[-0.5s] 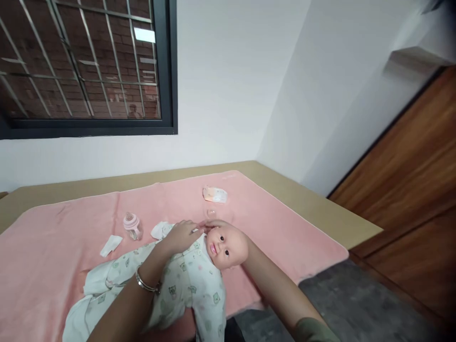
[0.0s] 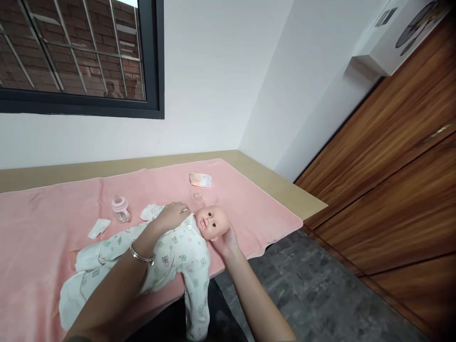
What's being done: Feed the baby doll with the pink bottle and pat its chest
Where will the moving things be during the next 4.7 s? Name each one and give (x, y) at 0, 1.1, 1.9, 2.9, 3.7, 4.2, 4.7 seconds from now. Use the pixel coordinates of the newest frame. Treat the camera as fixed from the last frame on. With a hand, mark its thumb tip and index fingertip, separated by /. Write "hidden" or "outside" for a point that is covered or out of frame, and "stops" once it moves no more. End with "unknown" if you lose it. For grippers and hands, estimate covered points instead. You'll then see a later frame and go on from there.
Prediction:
left hand: (189, 210)/(190, 215) (193, 256)/(188, 234) (193, 257)/(190, 234) (198, 257)/(190, 238) stops

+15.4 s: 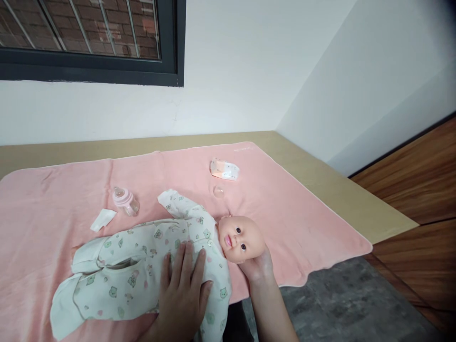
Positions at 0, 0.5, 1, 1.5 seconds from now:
right hand: (244, 227)/(230, 219) (245, 227)/(230, 218) (246, 227)/(232, 219) (256, 236)/(244, 224)

